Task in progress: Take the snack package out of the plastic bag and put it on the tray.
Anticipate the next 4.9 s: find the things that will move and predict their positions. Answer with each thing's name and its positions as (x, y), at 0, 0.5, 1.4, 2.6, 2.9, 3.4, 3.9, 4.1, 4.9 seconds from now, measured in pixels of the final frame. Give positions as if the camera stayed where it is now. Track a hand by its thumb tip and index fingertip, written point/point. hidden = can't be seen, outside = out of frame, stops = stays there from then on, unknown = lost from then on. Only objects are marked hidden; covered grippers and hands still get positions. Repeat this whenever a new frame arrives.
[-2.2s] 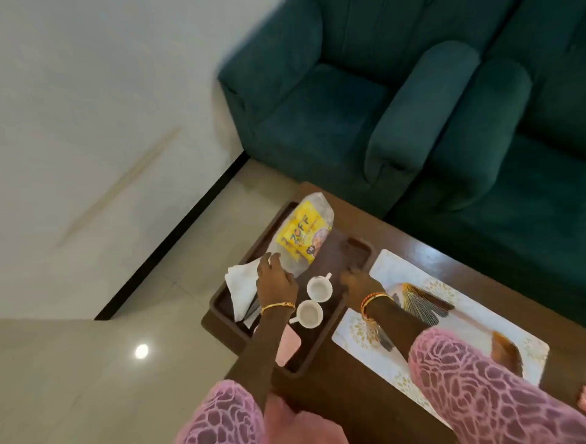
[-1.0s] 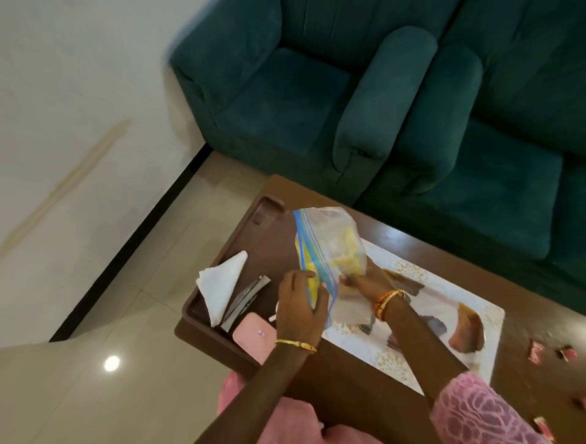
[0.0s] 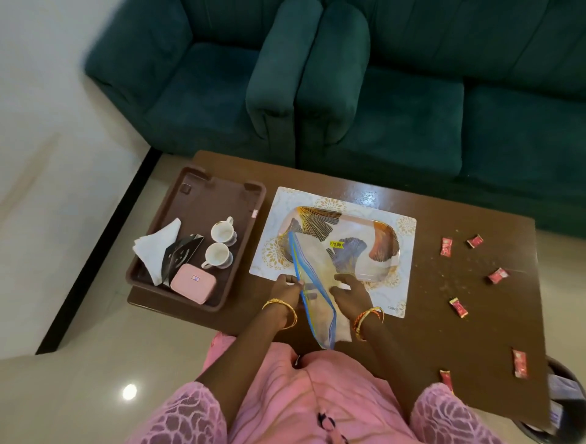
clear zip bag with blue seal: (319, 288) (317, 288) (311, 302) (302, 302) (328, 300) (334, 293) (339, 289) (339, 287) (344, 290)
yellow ZOFF snack packet: (325, 277) (318, 288) (307, 288) (356, 294) (389, 258) (411, 250) (390, 243) (389, 240) (385, 236)
yellow ZOFF snack packet: hidden (309, 301) (287, 313) (300, 300) (316, 299) (325, 293) (331, 283) stops
left hand: (298, 284)/(297, 284) (287, 279)/(284, 279) (263, 303)/(260, 302) (269, 293)/(266, 292) (286, 287)/(283, 282) (291, 279)/(286, 280) (294, 276)/(289, 274) (293, 275)/(289, 273) (300, 276)/(295, 273)
right hand: (331, 290)/(333, 279) (342, 276)/(343, 274) (307, 299)/(308, 295) (360, 297)/(353, 289) (422, 276)/(413, 273) (438, 261)/(429, 252) (413, 235)/(403, 232) (405, 235)/(407, 226) unknown

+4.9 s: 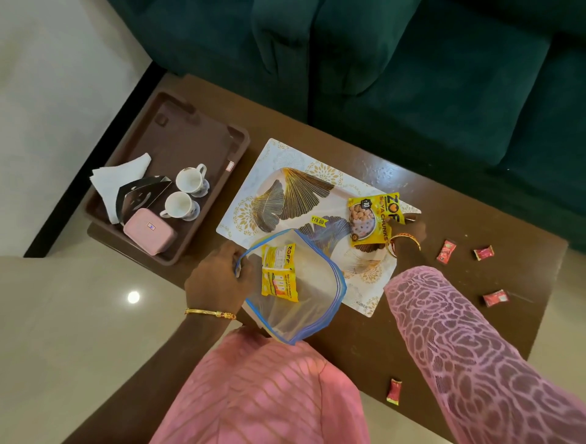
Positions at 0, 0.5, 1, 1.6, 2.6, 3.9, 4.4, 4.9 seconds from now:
clear zip bag with blue seal: (293, 286) (269, 284) (250, 293) (247, 271) (259, 287) (271, 281) (267, 274) (253, 323)
yellow ZOFF snack packet: (279, 272) (244, 282) (244, 270) (205, 299) (374, 279) (359, 257) (350, 275) (350, 275)
left hand: (245, 258)/(240, 253) (226, 267)/(220, 261) (211, 284)/(207, 282) (207, 268)/(202, 247) (242, 269)/(239, 246) (253, 265)/(244, 240) (229, 259)/(219, 246) (215, 273)/(223, 272)

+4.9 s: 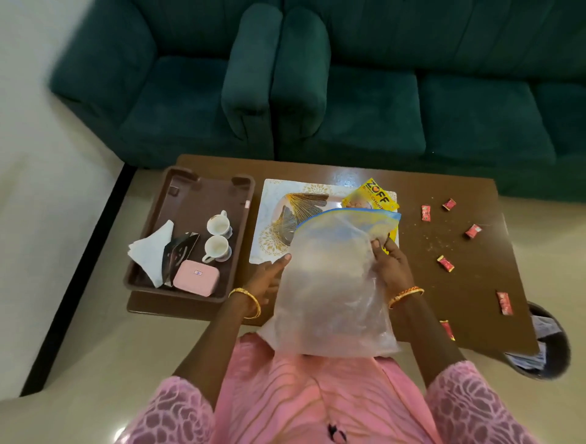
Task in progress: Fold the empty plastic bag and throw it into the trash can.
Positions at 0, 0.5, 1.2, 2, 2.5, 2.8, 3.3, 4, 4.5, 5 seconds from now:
clear zip bag with blue seal: (334, 284) (309, 297) (309, 295) (308, 276) (316, 296) (327, 291) (377, 289) (569, 322) (558, 339) (526, 339)
left hand: (294, 255)/(289, 265) (265, 253)/(258, 236) (261, 292)/(254, 284) (295, 263)/(299, 259) (289, 266)/(303, 266) (312, 274)/(321, 282) (351, 276)/(359, 277) (551, 312)/(532, 300) (535, 330)/(530, 323) (513, 340)/(507, 334)
right hand: (372, 242)/(368, 239) (356, 289)/(367, 252) (354, 274)/(369, 274) (320, 277)/(314, 265) (347, 278)/(336, 267) (358, 271)/(342, 281) (416, 290)/(402, 281) (582, 338)/(578, 338) (562, 358)/(577, 366) (520, 348)/(532, 356)

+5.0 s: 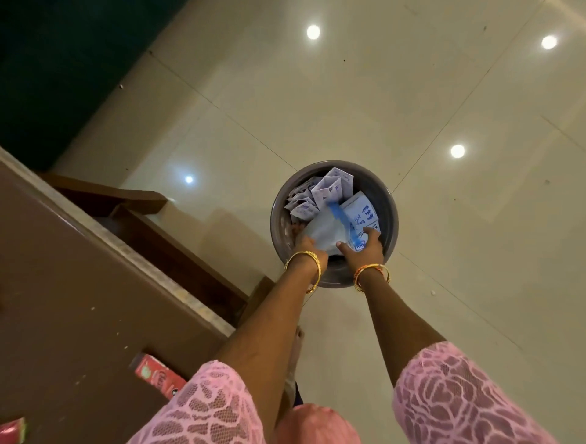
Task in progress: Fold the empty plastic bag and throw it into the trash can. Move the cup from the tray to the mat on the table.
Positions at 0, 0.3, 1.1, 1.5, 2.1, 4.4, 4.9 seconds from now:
clear zip bag with blue seal: (333, 229) (325, 238) (323, 286) (323, 286) hidden hidden hidden
left hand: (318, 256)/(313, 244) (317, 286)/(311, 260) outside outside outside outside outside
right hand: (338, 245)/(359, 232) (349, 259)/(352, 249) outside unknown

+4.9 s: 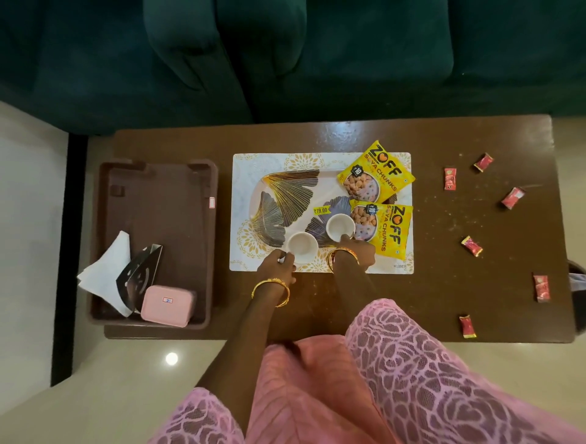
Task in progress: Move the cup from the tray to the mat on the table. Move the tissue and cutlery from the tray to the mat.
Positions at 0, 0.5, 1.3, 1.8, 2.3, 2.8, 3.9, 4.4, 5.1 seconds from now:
small white cup: hidden (342, 228) (340, 194) stops
small white cup: (302, 246) (319, 230) (339, 227) (341, 224) stops
white folded tissues: (106, 273) (106, 273) (106, 273) (106, 273) (106, 273) (106, 273) (103, 273) (92, 282) (116, 295)
shiny metal tissue holder: (139, 276) (139, 276) (139, 276) (139, 276) (139, 276) (139, 276) (118, 303) (112, 307) (126, 289)
left hand: (289, 253)/(291, 259) (305, 229)/(301, 234) (333, 241)/(334, 237) (339, 237)/(335, 229) (335, 232)/(328, 231) (271, 274)/(269, 260) (116, 292)/(103, 292) (81, 300)/(84, 287) (134, 323)/(114, 302)

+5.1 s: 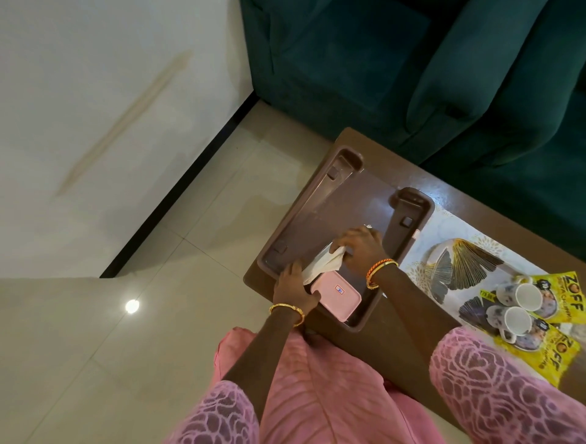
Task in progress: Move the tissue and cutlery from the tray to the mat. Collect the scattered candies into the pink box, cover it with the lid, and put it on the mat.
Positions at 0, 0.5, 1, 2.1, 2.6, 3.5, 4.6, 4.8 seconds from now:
white folded tissues: (323, 263) (320, 262) (318, 256) (502, 257) (497, 258) (489, 255) stops
shiny metal tissue holder: (335, 264) (323, 267) (319, 260) (499, 252) (493, 265) stops
pink lidded box: (336, 295) (336, 295) (336, 295) (336, 295) (336, 295) (336, 295) (354, 291) (386, 303)
left hand: (319, 294)/(300, 263) (317, 280)/(305, 258) (316, 266)/(309, 256) (472, 249)/(478, 241) (476, 255)/(474, 245) (448, 276)/(443, 270) (332, 296)/(325, 288) (366, 314)/(363, 308)
right hand: (342, 253)/(332, 249) (336, 257)/(320, 248) (330, 258)/(323, 242) (508, 269)/(513, 255) (508, 270)/(512, 257) (518, 282)/(515, 282) (364, 315)/(370, 311) (398, 325)/(407, 325)

